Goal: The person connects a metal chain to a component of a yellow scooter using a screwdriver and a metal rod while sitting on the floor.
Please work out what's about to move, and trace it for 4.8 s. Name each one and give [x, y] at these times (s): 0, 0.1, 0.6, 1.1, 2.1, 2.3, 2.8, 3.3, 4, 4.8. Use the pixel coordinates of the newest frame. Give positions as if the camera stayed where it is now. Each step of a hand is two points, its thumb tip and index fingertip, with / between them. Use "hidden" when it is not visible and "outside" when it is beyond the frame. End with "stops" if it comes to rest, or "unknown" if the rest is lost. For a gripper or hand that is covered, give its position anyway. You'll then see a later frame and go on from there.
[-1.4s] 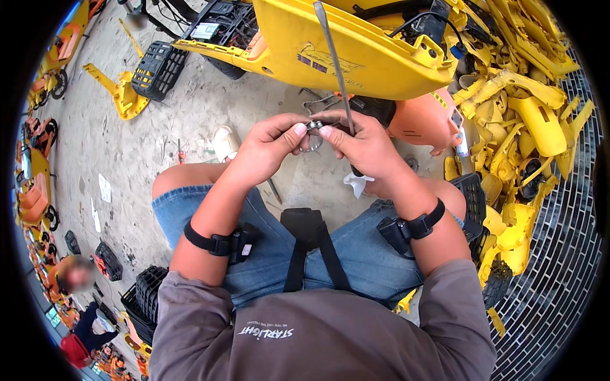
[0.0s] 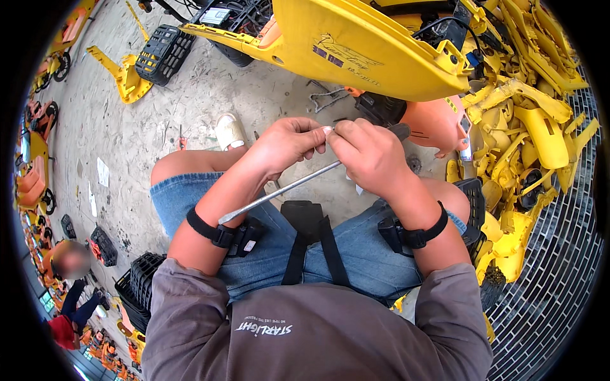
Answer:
silver metal roller chain: [328, 133] [327, 133] [333, 125] [325, 135] [333, 103] [336, 104] [345, 111] [351, 121] [349, 107] [339, 116]
long flathead screwdriver with black handle: [319, 172] [320, 173] [358, 101] [336, 104] [323, 152] [321, 159] [325, 182] [332, 199] [329, 164] [333, 191]
left hand: [328, 129]/[328, 140] [328, 130]/[328, 140] [322, 123]/[329, 129] [325, 141]/[326, 134] [334, 121]/[335, 136] [336, 120]/[337, 133] [338, 124]/[336, 133] [340, 133]/[334, 125] [332, 128]/[338, 118] [330, 123]/[335, 149]
right hand: [340, 149]/[341, 142] [339, 152]/[339, 144] [345, 131]/[341, 115] [331, 144]/[337, 136] [347, 141]/[349, 136] [350, 143]/[349, 138] [355, 153]/[350, 142] [359, 166]/[351, 147] [348, 139]/[350, 128] [354, 153]/[352, 143]

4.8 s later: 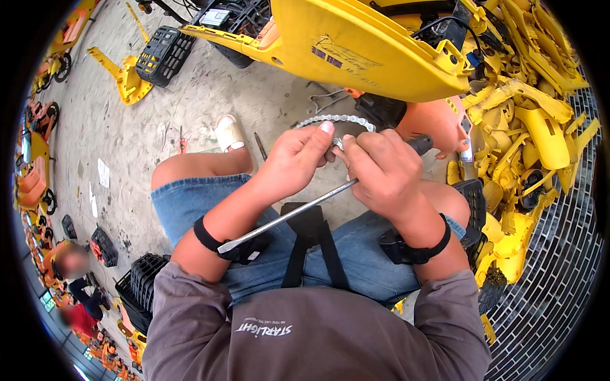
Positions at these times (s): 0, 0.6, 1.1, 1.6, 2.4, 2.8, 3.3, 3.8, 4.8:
silver metal roller chain: [337, 118] [324, 111] [327, 118] [292, 127] [219, 80] [238, 88] [309, 97] [298, 132] [296, 121]
long flathead screwdriver with black handle: [332, 193] [341, 169] [337, 125] [317, 123] [301, 147] [279, 170] stops
left hand: [329, 125]/[333, 151] [333, 140]/[335, 125] [329, 151]/[325, 140] [208, 70]/[235, 76] [216, 85]/[226, 92] [231, 94]/[241, 102] [250, 98]/[254, 104] [265, 60]/[268, 66] [153, 69]/[167, 63]
right hand: [353, 155]/[351, 146] [348, 140]/[355, 128] [345, 135]/[348, 121] [351, 130]/[353, 123] [317, 155]/[321, 152] [327, 114]/[329, 107] [334, 112]/[337, 107] [331, 112]/[329, 110] [355, 95]/[348, 94]

